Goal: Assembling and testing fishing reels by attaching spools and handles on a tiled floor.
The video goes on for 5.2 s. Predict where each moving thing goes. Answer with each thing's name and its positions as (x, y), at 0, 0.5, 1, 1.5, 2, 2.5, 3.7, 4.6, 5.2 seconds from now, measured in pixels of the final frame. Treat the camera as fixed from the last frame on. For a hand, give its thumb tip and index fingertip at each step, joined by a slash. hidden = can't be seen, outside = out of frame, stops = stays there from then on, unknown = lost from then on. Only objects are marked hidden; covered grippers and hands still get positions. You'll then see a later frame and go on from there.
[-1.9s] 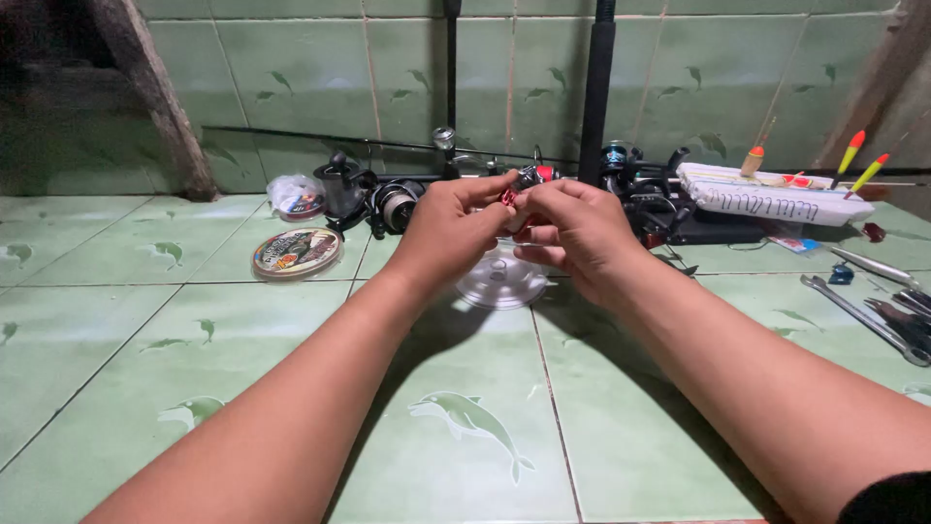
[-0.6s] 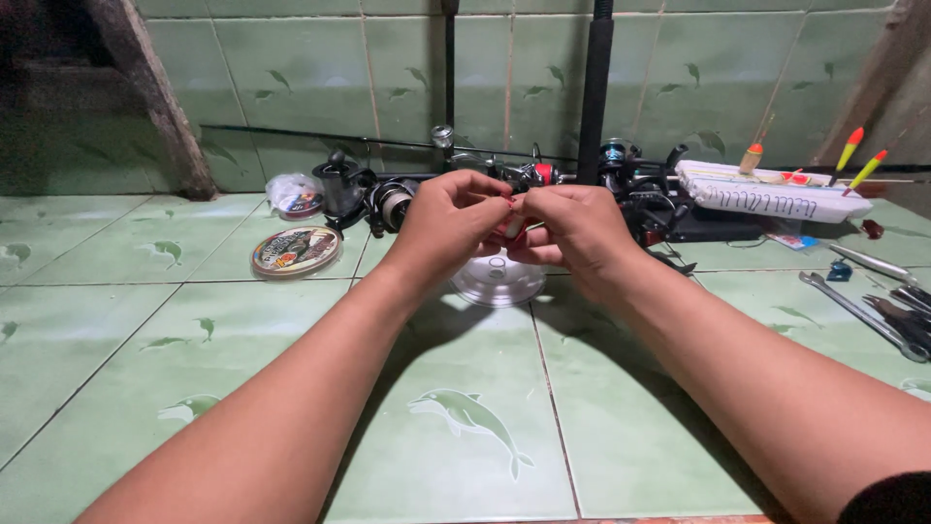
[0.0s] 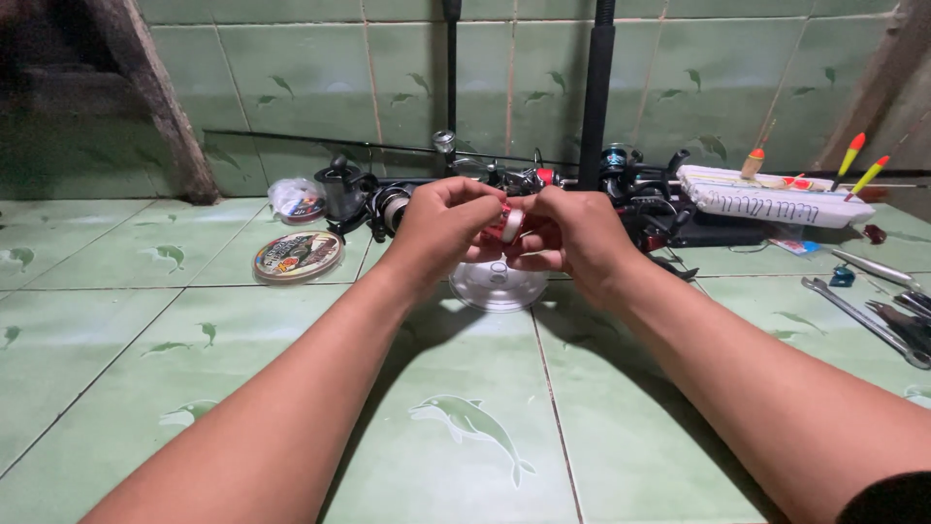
red metal reel spool: (503, 224) (466, 213) (476, 223) (475, 218) (476, 216) (478, 194) (478, 186) (475, 188) (483, 189)
silver thread snips: hidden (520, 244) (521, 249) (529, 217) (495, 196) (510, 224) (506, 211) (505, 201) (527, 242)
left hand: (501, 208)/(504, 193) (457, 198)/(461, 190) (472, 210)/(475, 205) (469, 206)/(472, 198) (469, 207)/(474, 197) (478, 203)/(481, 176) (486, 199)/(484, 170) (486, 204)/(482, 175) (497, 202)/(489, 175)
right hand: (525, 200)/(506, 204) (564, 232)/(554, 229) (533, 264)/(538, 253) (549, 225)/(540, 250) (518, 199)/(503, 212) (517, 213)/(521, 238) (504, 196)/(499, 228) (498, 194)/(504, 232) (512, 199)/(515, 213)

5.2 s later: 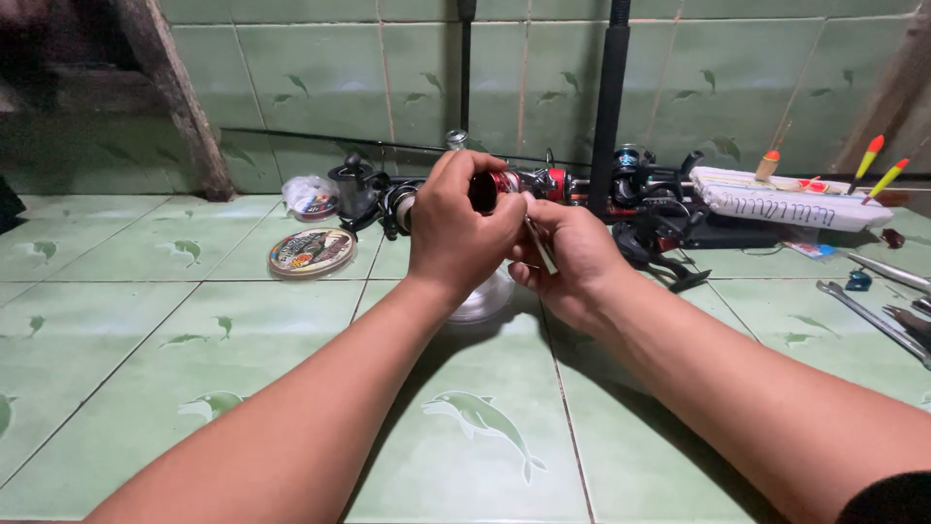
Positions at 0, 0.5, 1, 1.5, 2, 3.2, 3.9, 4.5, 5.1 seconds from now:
red metal reel spool: (495, 188) (494, 185) (499, 182) (492, 180) (490, 176) (538, 259) (528, 270) (517, 269) (517, 269)
clear plastic fishing line spool: (482, 297) (482, 297) (482, 297) (482, 297) (482, 297) (460, 299) (423, 290) (407, 283) (407, 283)
silver thread snips: (538, 242) (535, 237) (530, 224) (530, 216) (518, 262) (501, 254) (501, 254) (599, 288) (715, 329)
left hand: (509, 200)/(501, 174) (506, 194)/(502, 169) (499, 193)/(504, 164) (489, 171)/(486, 150) (480, 169)/(475, 154) (508, 294)/(477, 240) (462, 303)/(445, 247) (521, 279)/(509, 244) (695, 330)/(679, 332)
right hand: (523, 198)/(526, 212) (524, 191)/(525, 214) (526, 192)/(507, 212) (531, 181)/(516, 208) (532, 252)/(538, 237) (541, 284)/(544, 248) (561, 269)/(537, 263) (557, 263)/(562, 278) (730, 339)/(746, 349)

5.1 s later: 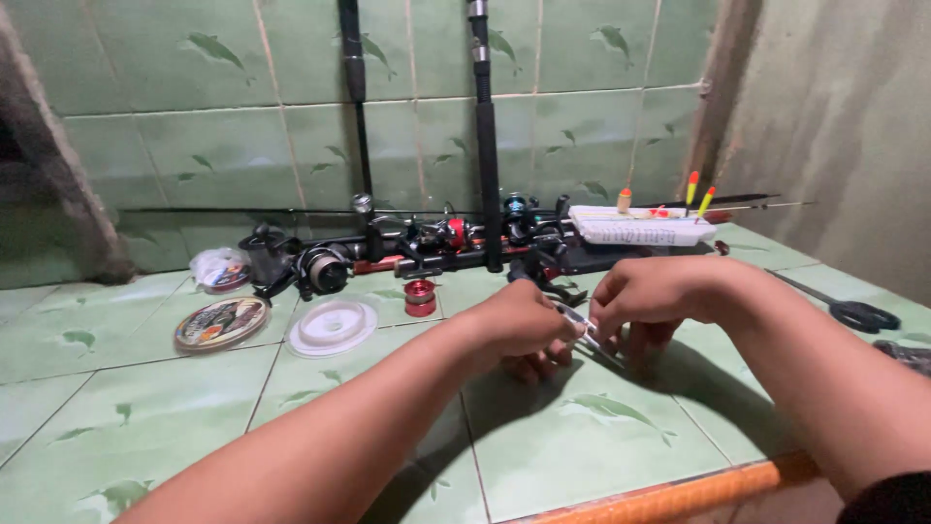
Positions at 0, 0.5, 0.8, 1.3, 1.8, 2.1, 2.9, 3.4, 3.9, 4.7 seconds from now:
red metal reel spool: (420, 297) (420, 297) (420, 297) (420, 297) (420, 297) (417, 294) (408, 289) (520, 279) (524, 277) (533, 273)
silver thread snips: (586, 330) (690, 333) (684, 325) stops
black spinning reel body: (541, 269) (541, 269) (542, 273) (544, 279) (538, 272) (483, 239) (360, 237) (406, 240) (416, 251) (410, 261)
left hand: (569, 333)/(561, 338) (675, 336)/(665, 349) (582, 294)/(573, 301) (529, 301)/(510, 284) (541, 280)/(526, 280) (472, 256)/(469, 209) (350, 218)/(350, 226) (416, 232)/(406, 225) (402, 233)/(420, 259) (385, 271)/(399, 281)
right hand: (597, 336)/(611, 343) (689, 320)/(691, 318) (654, 281)/(655, 285) (573, 307)/(584, 306) (567, 300)/(572, 298) (509, 263)/(514, 259) (401, 294)/(405, 282) (504, 281)/(519, 270) (431, 257)/(431, 233) (454, 268)/(449, 250)

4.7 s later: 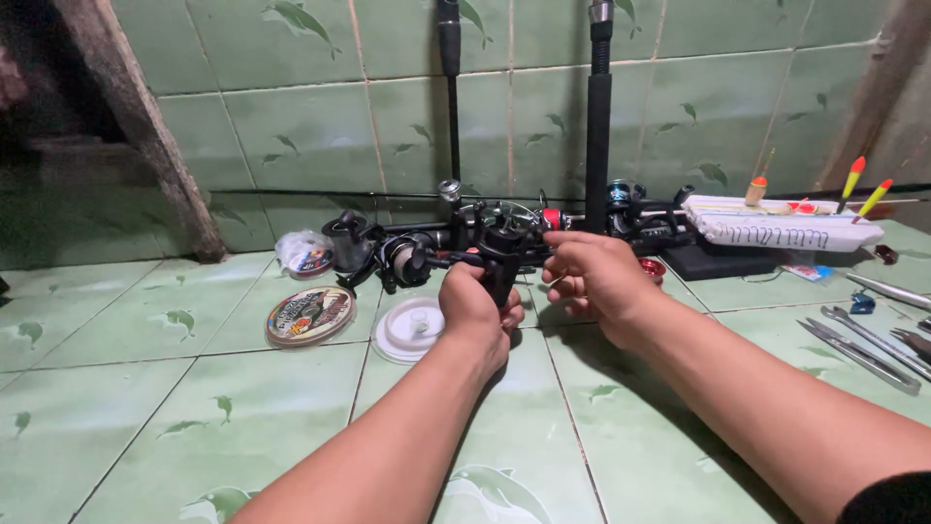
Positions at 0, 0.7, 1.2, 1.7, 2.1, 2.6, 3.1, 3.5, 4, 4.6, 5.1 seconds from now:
red metal reel spool: (652, 271) (650, 276) (649, 280) (675, 283) hidden hidden hidden (707, 264) stops
left hand: (477, 261)/(491, 273) (479, 265)/(500, 279) (483, 257)/(501, 269) (484, 261)/(497, 271) (481, 261)/(494, 269) (490, 258)/(503, 268) (490, 256)/(497, 264) (494, 258)/(499, 266) stops
right hand: (556, 261)/(546, 238) (598, 253)/(586, 248) (639, 264)/(647, 261) (654, 252)/(657, 252) (637, 280)/(645, 282) (634, 271)/(645, 280) (623, 269)/(634, 278) (587, 284)/(583, 281) (595, 283)/(578, 269) (617, 244)/(623, 210) (600, 295)/(597, 291)

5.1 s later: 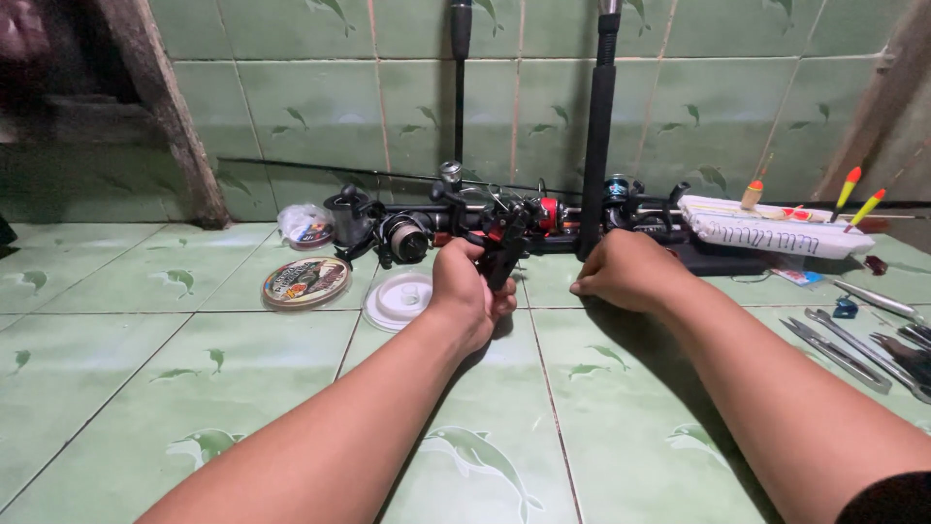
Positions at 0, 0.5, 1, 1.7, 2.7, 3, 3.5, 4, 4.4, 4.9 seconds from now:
black spinning reel body: (500, 240) (499, 243) (497, 242) (508, 242) (515, 233) stops
left hand: (483, 243)/(491, 252) (483, 246)/(489, 255) (482, 246)/(488, 255) (482, 217)/(494, 239) (512, 214)/(518, 245) (512, 215)/(510, 244) (511, 214)/(513, 237) (507, 210)/(509, 227) (498, 210)/(504, 233) (504, 227)/(489, 214)
right hand: (583, 289)/(582, 286) (546, 299)/(536, 298) (535, 307)/(540, 310) (553, 232)/(555, 215) (551, 213)/(557, 196) (553, 211)/(555, 197) (552, 222)/(557, 202) (554, 217)/(542, 201) (553, 224)/(536, 199) (559, 227)/(540, 204)

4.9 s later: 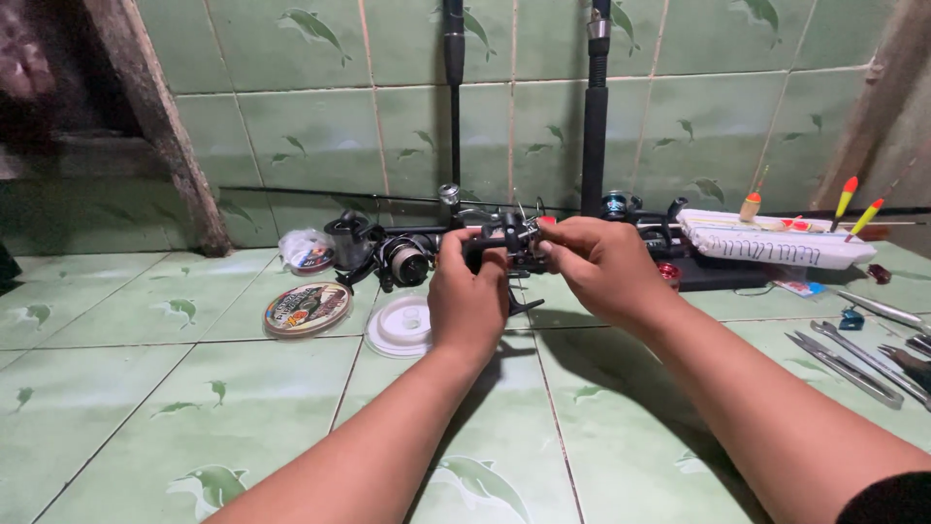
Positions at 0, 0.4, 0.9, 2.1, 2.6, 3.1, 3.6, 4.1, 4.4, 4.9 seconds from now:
red metal reel spool: (668, 275) (668, 275) hidden hidden hidden hidden hidden (648, 286) (624, 270) (565, 234)
left hand: (496, 250)/(481, 237) (514, 243)/(487, 208) (521, 244)/(512, 195) (529, 249)/(538, 217) (533, 246)/(509, 196) (514, 243)/(517, 255) (509, 239)/(513, 259) (497, 239)/(502, 261) (494, 239)/(497, 262) (498, 235)/(502, 248)
right hand: (550, 248)/(530, 226) (553, 245)/(538, 226) (557, 238)/(539, 232) (589, 211)/(571, 238) (585, 210)/(554, 222) (559, 227)/(559, 219) (554, 247)/(544, 242) (634, 257)/(643, 256) (623, 259)/(631, 245) (587, 213)/(565, 210)

